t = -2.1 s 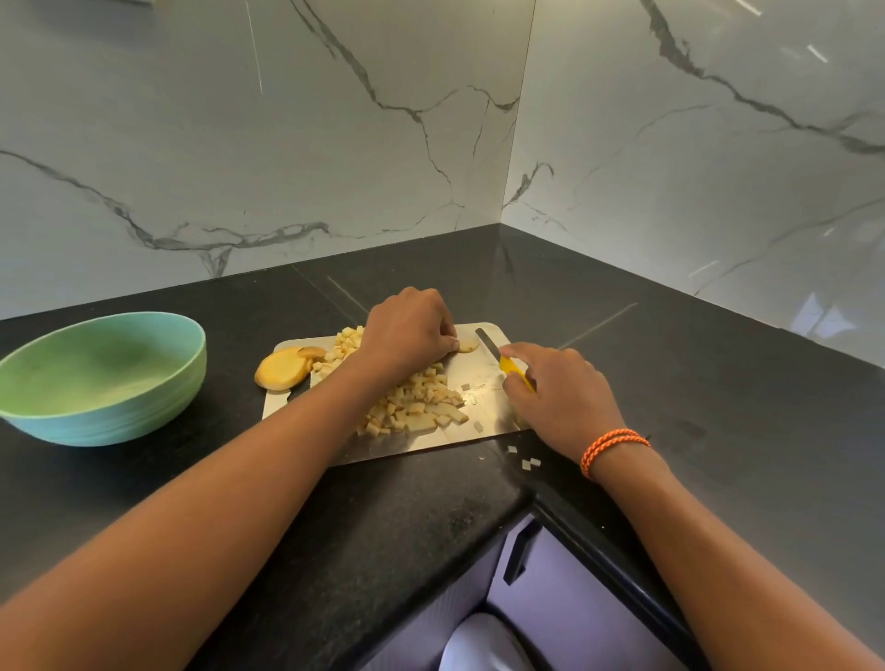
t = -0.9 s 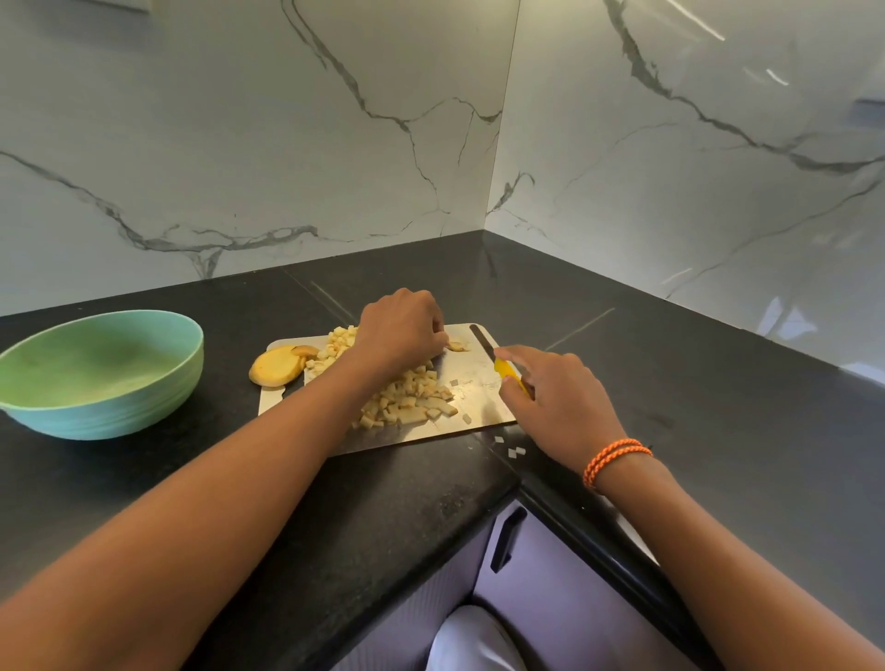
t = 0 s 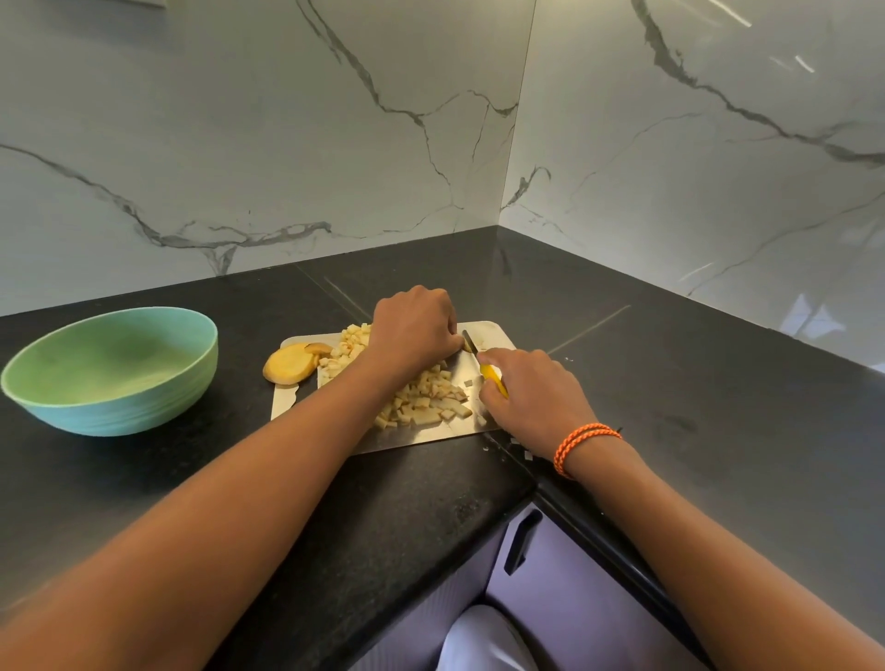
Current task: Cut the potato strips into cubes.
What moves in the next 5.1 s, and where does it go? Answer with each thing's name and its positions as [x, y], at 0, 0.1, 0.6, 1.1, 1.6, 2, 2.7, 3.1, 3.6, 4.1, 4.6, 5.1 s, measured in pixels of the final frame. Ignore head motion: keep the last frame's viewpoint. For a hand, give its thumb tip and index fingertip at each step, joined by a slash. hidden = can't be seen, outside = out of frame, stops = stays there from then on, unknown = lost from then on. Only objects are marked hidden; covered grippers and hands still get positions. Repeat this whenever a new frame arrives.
yellow-handled knife: [487, 369] [491, 376] [514, 369] [504, 351] [510, 353] [507, 355] [502, 355] [502, 357] [503, 356] [502, 354] [492, 350] [475, 352]
left hand: [459, 329]/[447, 330] [460, 327]/[448, 328] [463, 327]/[447, 328] [462, 331]/[449, 334] [470, 339]/[468, 336] [464, 333]/[457, 329] [446, 344]/[435, 340] [457, 341]/[455, 338] [446, 324]/[440, 330] [455, 318]/[455, 321] [456, 329]/[447, 324] [454, 327]/[442, 326]
right hand: [485, 370]/[475, 344] [489, 378]/[478, 351] [517, 372]/[506, 341] [504, 353]/[497, 326] [512, 354]/[508, 326] [508, 354]/[503, 326] [505, 355]/[499, 327] [504, 356]/[500, 328] [504, 356]/[500, 327] [503, 353]/[499, 325] [495, 351]/[487, 324] [477, 352]/[468, 327]

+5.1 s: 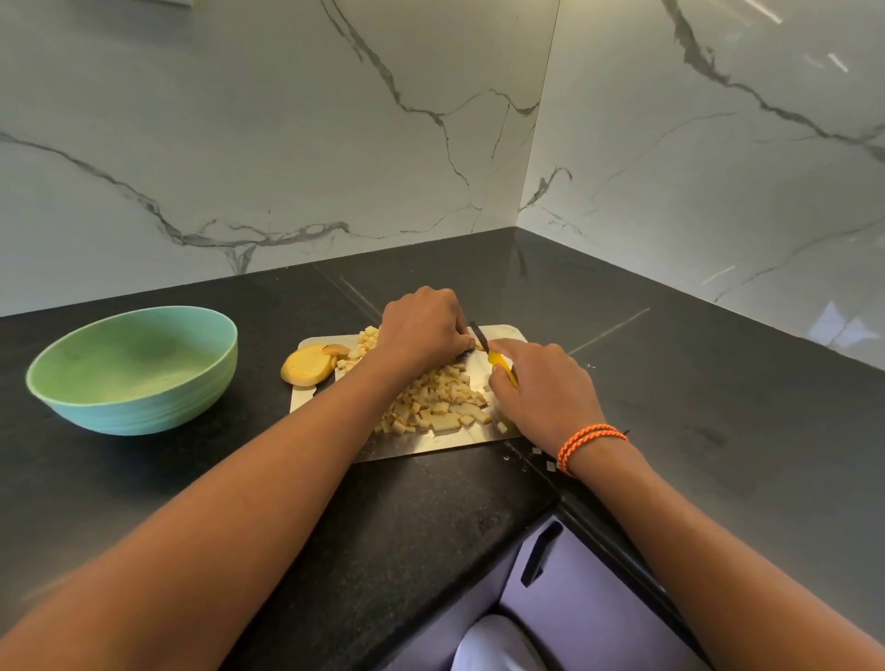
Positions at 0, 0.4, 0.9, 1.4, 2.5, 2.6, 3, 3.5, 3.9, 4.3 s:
yellow-handled knife: [495, 357] [496, 372] [542, 349] [496, 370] [522, 364] [519, 363] [514, 367] [513, 366] [536, 351] [509, 356]
small potato slice: [336, 350] [336, 350] [336, 350] hidden hidden hidden [335, 349] [327, 323] [471, 341] [474, 346]
left hand: [473, 330]/[460, 329] [472, 328]/[460, 329] [476, 335]/[468, 334] [435, 317]/[465, 325] [430, 321]/[451, 321] [423, 325]/[447, 314] [333, 354]/[336, 334] [322, 318]/[332, 316] [472, 338]/[481, 336] [467, 340]/[471, 333]
right hand: [498, 358]/[488, 331] [496, 372]/[485, 344] [547, 352]/[537, 328] [511, 372]/[495, 348] [533, 367]/[522, 342] [529, 369]/[520, 342] [525, 370]/[516, 344] [526, 369]/[518, 342] [541, 353]/[541, 329] [519, 361]/[513, 337]

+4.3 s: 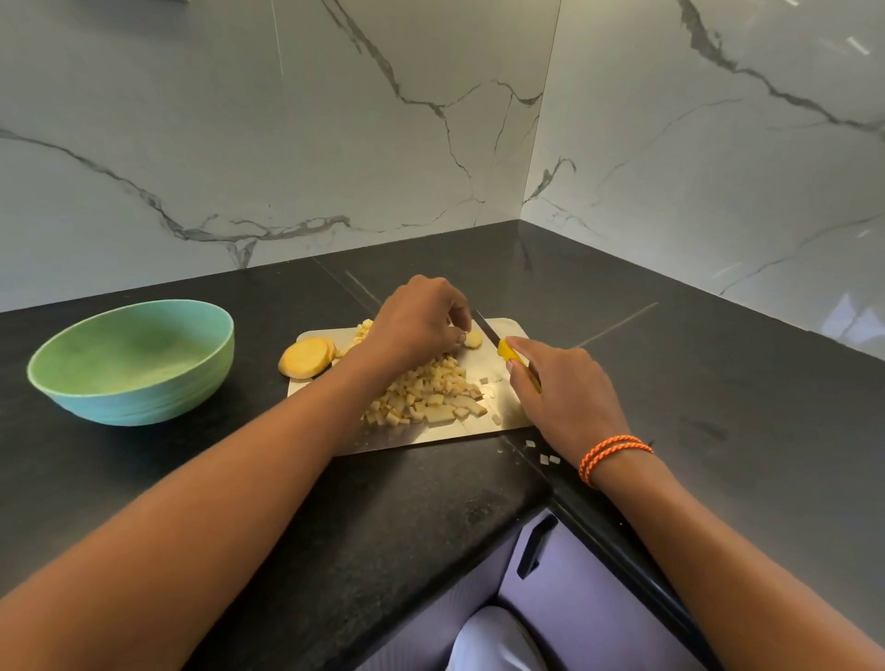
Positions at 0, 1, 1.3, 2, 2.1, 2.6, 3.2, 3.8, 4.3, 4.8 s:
yellow-handled knife: [505, 349] [503, 350] [499, 353] [497, 363] [499, 364] [528, 387] [501, 350] [516, 382] [500, 354] [497, 360]
left hand: [465, 333]/[468, 326] [471, 337]/[465, 332] [472, 335]/[466, 329] [463, 334]/[492, 330] [466, 329]/[490, 327] [470, 330]/[485, 322] [472, 326]/[463, 322] [470, 328]/[455, 327] stops
right hand: [514, 354]/[509, 331] [509, 352]/[503, 327] [505, 354]/[499, 330] [501, 361]/[493, 342] [501, 362]/[493, 342] [536, 391]/[520, 364] [508, 347]/[502, 333] [515, 384]/[509, 364] [503, 355]/[496, 330] [499, 362]/[491, 343]

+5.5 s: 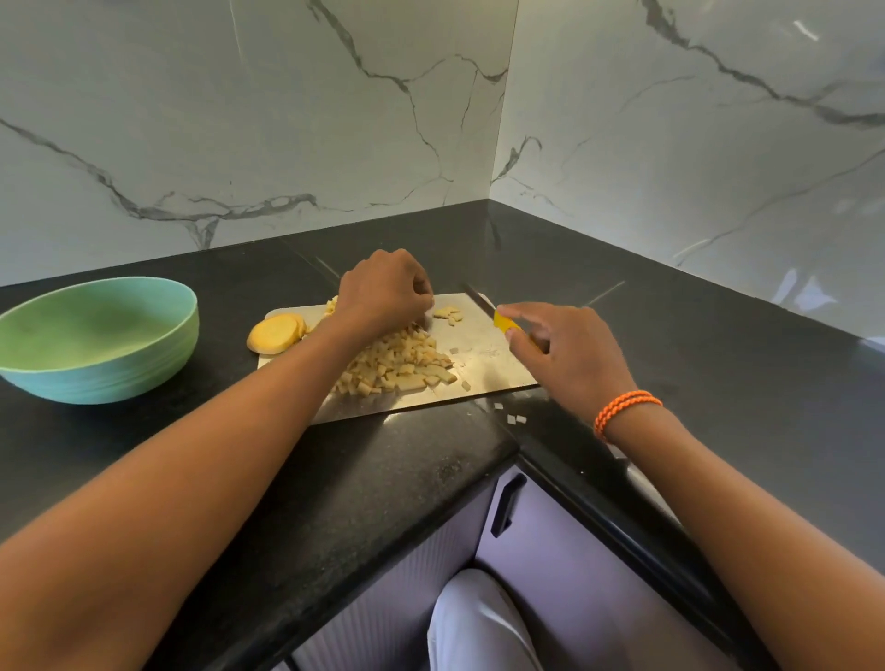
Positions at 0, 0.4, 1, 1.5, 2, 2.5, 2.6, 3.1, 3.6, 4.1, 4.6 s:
yellow-handled knife: [502, 321] [480, 331] [479, 332] [479, 333] [501, 315] [487, 327] [483, 327] [479, 318] [479, 324] [497, 355] [476, 320]
large round potato slice: [274, 333] [274, 333] [275, 332] [266, 299] [453, 286] [457, 319] [453, 314] [447, 311] stops
left hand: [430, 295]/[430, 301] [331, 272]/[331, 274] [296, 347]/[300, 317] [285, 311]/[297, 293] [444, 268]/[457, 256] [475, 326]/[466, 303] [470, 320]/[460, 297] [461, 314]/[450, 292] [462, 311]/[444, 301] [457, 307]/[442, 301] [455, 306]/[440, 298]
right hand: [511, 321]/[499, 301] [489, 334]/[476, 313] [488, 333]/[479, 313] [487, 333]/[478, 313] [506, 313]/[504, 295] [484, 335]/[487, 304] [479, 339]/[479, 303] [481, 325]/[477, 293] [482, 327]/[472, 304] [497, 357]/[486, 324] [478, 325]/[471, 295]

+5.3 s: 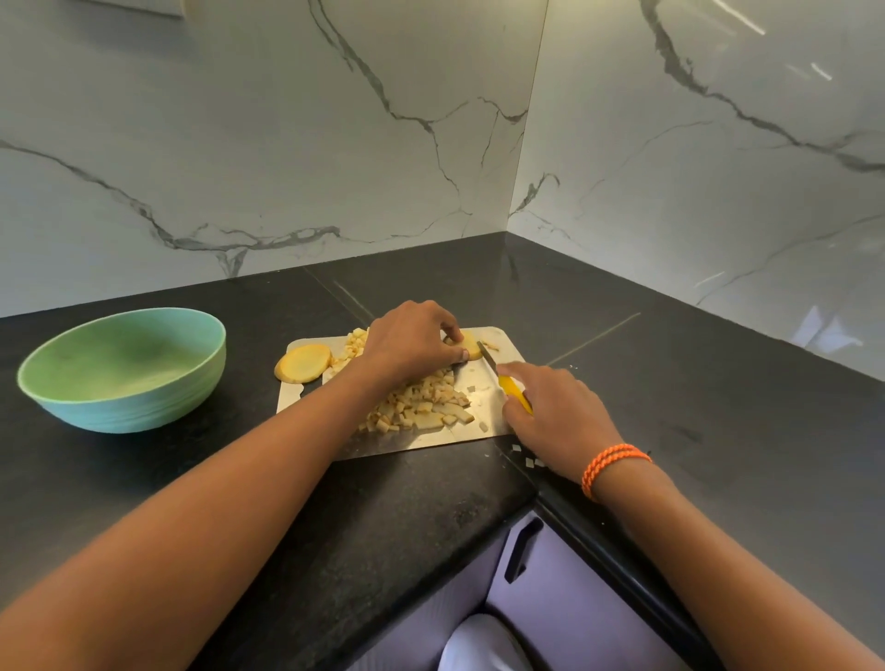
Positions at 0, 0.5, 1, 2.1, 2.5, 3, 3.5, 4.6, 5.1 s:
yellow-handled knife: [506, 382] [501, 356] [487, 358] [484, 354] [482, 356] [505, 387] [482, 356] [483, 366] [516, 371]
right hand: [504, 390]/[495, 354] [502, 363]/[497, 331] [485, 360]/[480, 334] [480, 362]/[477, 338] [482, 360]/[477, 335] [501, 391]/[498, 365] [480, 366]/[475, 339] [475, 374]/[471, 352] [515, 383]/[509, 356]

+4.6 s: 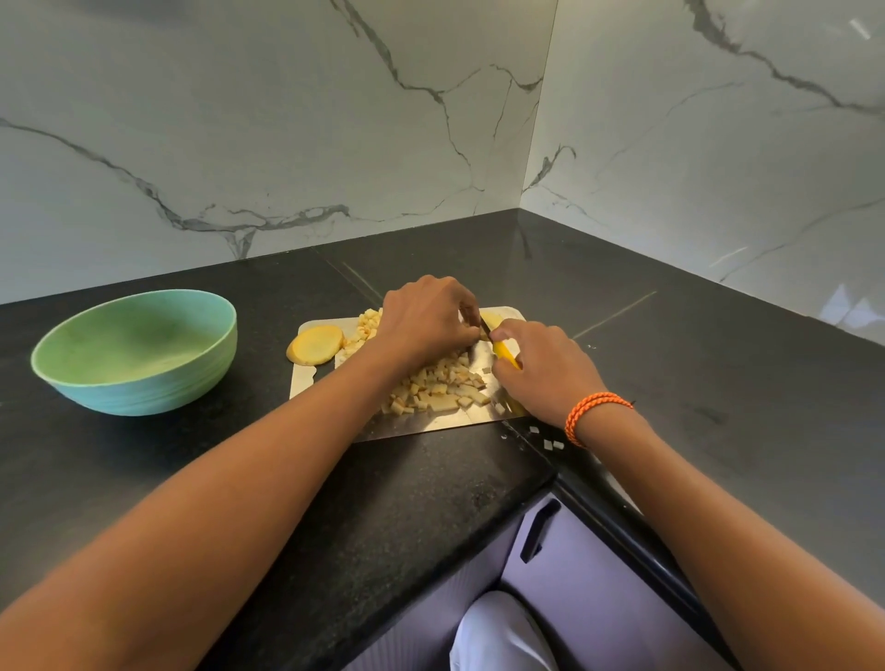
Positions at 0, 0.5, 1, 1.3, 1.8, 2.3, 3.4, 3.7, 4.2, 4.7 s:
yellow-handled knife: [499, 347] [534, 352] [495, 339] [496, 342] [536, 380] [494, 341] [520, 357] [493, 343] [494, 348] [526, 373]
left hand: [491, 320]/[474, 317] [483, 322]/[473, 317] [468, 314]/[467, 313] [479, 313]/[468, 314] [477, 314]/[467, 313] [462, 313]/[456, 314] [467, 314]/[463, 315] [458, 313]/[455, 316] [474, 314]/[465, 316] [466, 319]/[466, 320]
right hand: [491, 355]/[487, 333] [533, 364]/[526, 337] [494, 345]/[489, 323] [491, 347]/[484, 326] [528, 387]/[524, 360] [491, 348]/[486, 326] [518, 367]/[511, 340] [490, 350]/[484, 325] [490, 353]/[483, 332] [525, 380]/[517, 354]

